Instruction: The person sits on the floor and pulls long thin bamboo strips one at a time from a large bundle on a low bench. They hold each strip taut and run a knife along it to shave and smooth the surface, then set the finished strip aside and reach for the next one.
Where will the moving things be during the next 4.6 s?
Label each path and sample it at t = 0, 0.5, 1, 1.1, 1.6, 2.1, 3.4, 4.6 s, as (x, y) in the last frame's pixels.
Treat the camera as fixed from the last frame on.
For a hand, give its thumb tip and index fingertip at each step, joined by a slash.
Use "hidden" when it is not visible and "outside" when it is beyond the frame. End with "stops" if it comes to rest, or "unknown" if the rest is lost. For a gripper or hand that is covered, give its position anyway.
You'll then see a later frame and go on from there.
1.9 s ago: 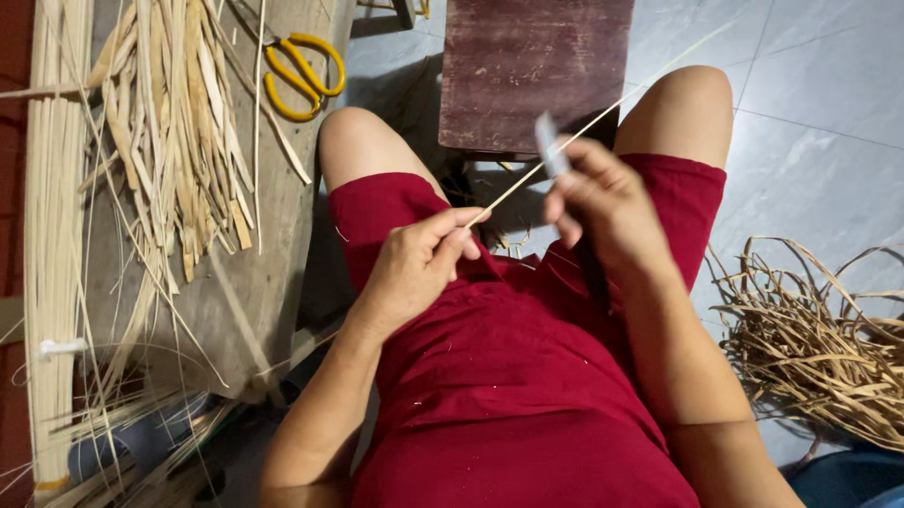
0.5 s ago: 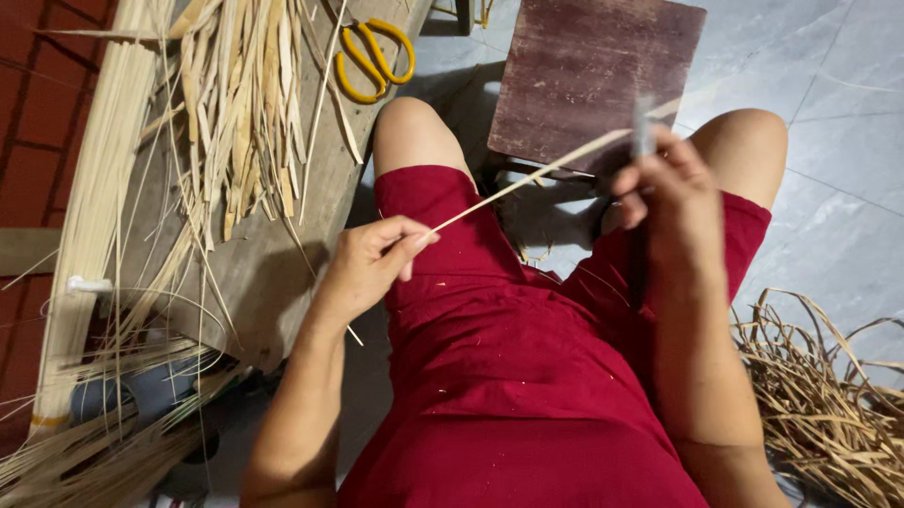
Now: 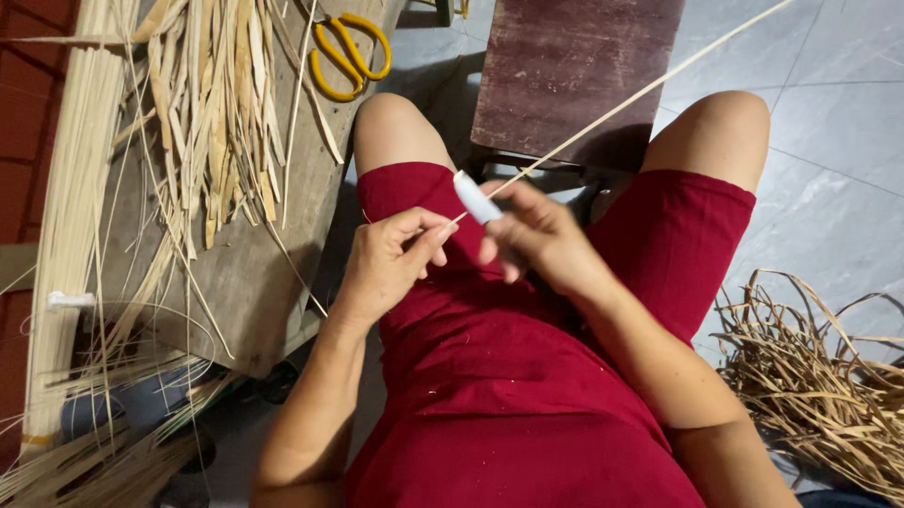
black-handled knife: (506, 237) (570, 204) (497, 244) (499, 245) (568, 206) (638, 187) (609, 199) (605, 186)
thin bamboo strip: (544, 159) (513, 177) (545, 172) (544, 172) (518, 184) (522, 158) (542, 182) hidden
left hand: (445, 229)/(452, 227) (432, 233)/(438, 233) (460, 226)/(457, 232) (463, 227)/(458, 233) (430, 240)/(430, 244) (318, 245)/(323, 239) (473, 269)/(484, 217) outside
right hand: (500, 218)/(485, 195) (558, 175)/(548, 154) (490, 233)/(472, 208) (489, 234)/(473, 211) (557, 186)/(547, 165) (637, 139)/(630, 126) (617, 155)/(615, 142) (603, 144)/(591, 131)

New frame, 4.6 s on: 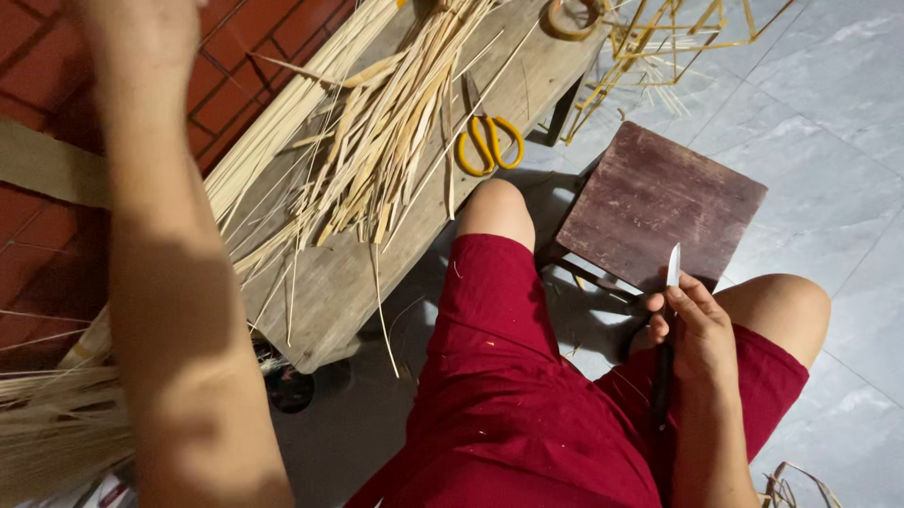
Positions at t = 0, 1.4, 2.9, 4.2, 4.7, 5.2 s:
black-handled knife: (668, 325) (655, 325) (591, 355) (644, 345) (683, 353) (761, 380)
thin bamboo strip: hidden hidden (607, 258) (562, 308) (622, 308) (586, 312)
left hand: outside (388, 119)/(378, 117) (536, 325)/(543, 320) (472, 330)/(491, 308) (492, 316)/(505, 319) (430, 307)/(444, 310)
right hand: (676, 289)/(667, 275) (660, 290)/(650, 279) (577, 337)/(558, 302) (640, 317)/(637, 294) (680, 322)/(676, 298) (770, 344)/(766, 324)

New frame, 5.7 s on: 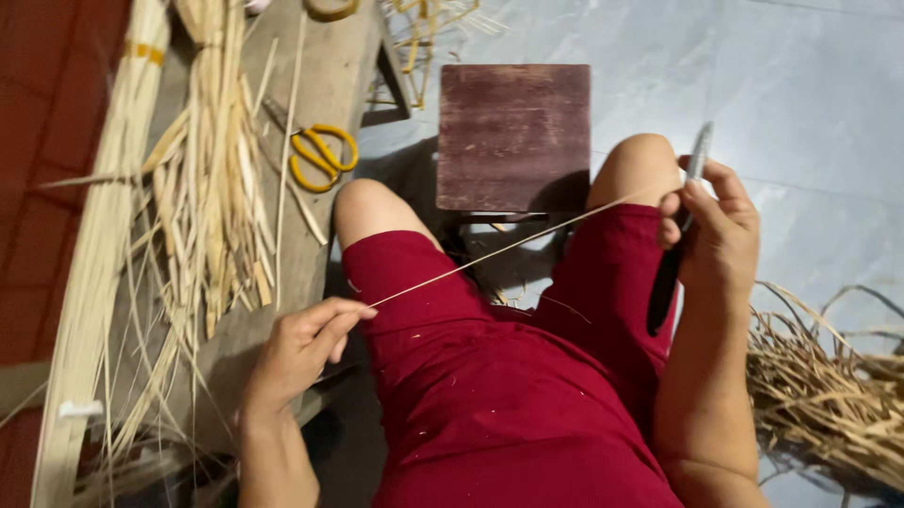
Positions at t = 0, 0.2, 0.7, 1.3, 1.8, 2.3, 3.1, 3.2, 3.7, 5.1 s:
black-handled knife: (682, 219) (676, 219) (549, 180) (514, 151) (520, 156) stops
yellow-handled scissors: (308, 143) (308, 143) (308, 143) (308, 143) (308, 143) (314, 127) (526, 121) (534, 121) (532, 99) (681, 68)
thin bamboo strip: (508, 248) (519, 268) (552, 271) (422, 151) (360, 181) (374, 177) (403, 141) (417, 141) (459, 141) (523, 131)
left hand: (354, 317)/(370, 313) (375, 329)/(381, 293) (470, 338)/(487, 278) (384, 245)/(393, 234) (374, 245)/(393, 235) (382, 240)/(396, 232) (386, 244)/(396, 234) (390, 242)/(398, 233) (397, 241)/(402, 233) (406, 200)/(417, 203)
right hand: (692, 183)/(688, 163) (683, 182)/(678, 163) (543, 156)/(533, 139) (501, 133)/(504, 125) (369, 146)/(358, 121) (333, 147)/(314, 114) (530, 156)/(513, 127) (537, 148)/(518, 123) (529, 128)/(509, 115) (675, 42)/(690, 28)

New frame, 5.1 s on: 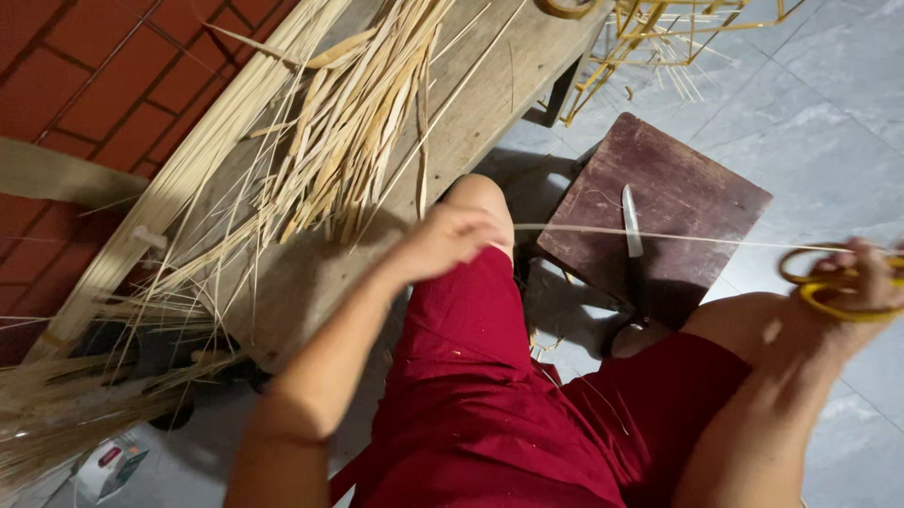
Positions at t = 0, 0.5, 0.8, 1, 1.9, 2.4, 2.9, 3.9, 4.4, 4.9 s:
black-handled knife: (636, 254) (636, 254) (636, 254) (636, 254) (636, 254) (636, 254) (633, 252) (559, 305) (570, 319) (568, 314)
yellow-handled scissors: (859, 278) hidden hidden hidden (458, 136) (450, 143) stops
thin bamboo strip: (650, 236) (532, 163) (193, 44) (182, 75) (335, 148) (397, 159) (462, 169) (515, 193) (376, 219) hidden
left hand: (500, 238)/(507, 243) (313, 161)/(337, 175) (197, 79)/(230, 80) (155, 24)/(181, 34) (292, 70)/(314, 47) (354, 94)/(371, 77) (412, 97)/(428, 64) (505, 141)/(532, 131) (330, 63)/(352, 62) (223, 158)/(227, 154)

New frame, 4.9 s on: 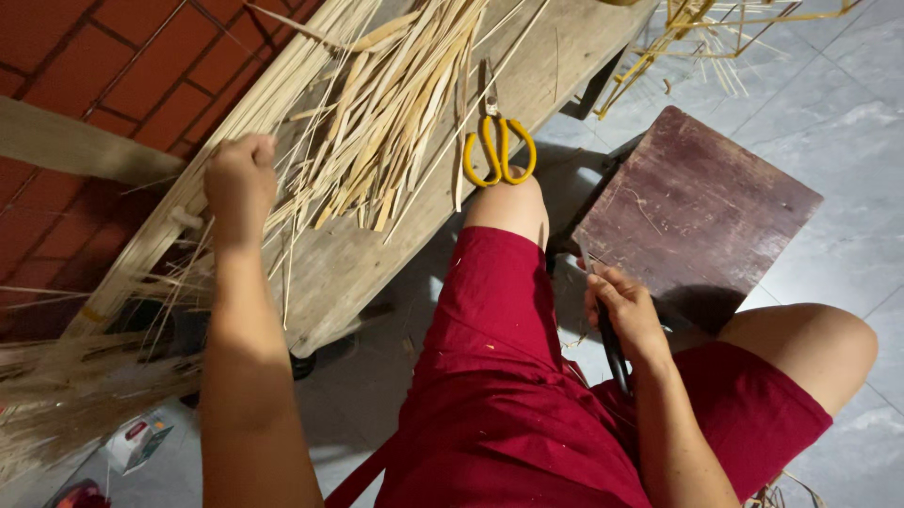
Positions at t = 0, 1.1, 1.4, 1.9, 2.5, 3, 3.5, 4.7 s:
black-handled knife: (602, 310) (595, 305) (594, 303) (592, 299) (579, 348) outside hidden (671, 381)
thin bamboo strip: hidden hidden hidden (409, 90) (568, 268) (626, 372) (576, 287) (602, 316)
left hand: (265, 141)/(268, 137) (389, 86)/(377, 69) (393, 84)/(388, 77) (409, 113)/(409, 119) (520, 301)/(529, 293) (505, 331)/(508, 322) (500, 289)/(506, 284) (512, 317)/(517, 315)
right hand: (593, 278)/(579, 267) (587, 276)/(574, 265) (586, 276)/(575, 265) (582, 276)/(573, 268) (572, 343)/(555, 293) outside unknown

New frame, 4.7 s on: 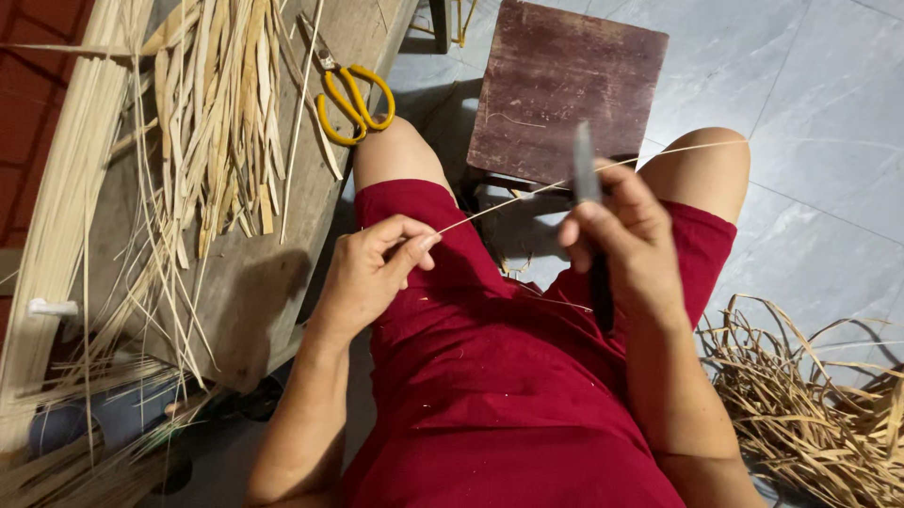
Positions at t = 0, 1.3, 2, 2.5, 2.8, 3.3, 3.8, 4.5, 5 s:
black-handled knife: (593, 226) (548, 241) (641, 204) (637, 202) (515, 259) (595, 223) (620, 204) (530, 238) (535, 237)
thin bamboo strip: (516, 199) (565, 190) (577, 182) (564, 181) (580, 191) (560, 185) (573, 179) (572, 185) (572, 177)
left hand: (434, 237)/(440, 235) (454, 249)/(464, 248) (446, 250)/(455, 248) (436, 252)/(443, 247) (460, 244)/(460, 239) (448, 242)/(449, 241) (438, 248)/(440, 241) (435, 251)/(442, 262) (451, 239)/(449, 232)
right hand: (578, 208)/(574, 175) (543, 232)/(533, 202) (629, 181)/(626, 149) (631, 187)/(629, 138) (508, 249)/(499, 209) (583, 206)/(580, 172) (616, 184)/(615, 157) (520, 232)/(508, 201) (528, 227)/(515, 192)

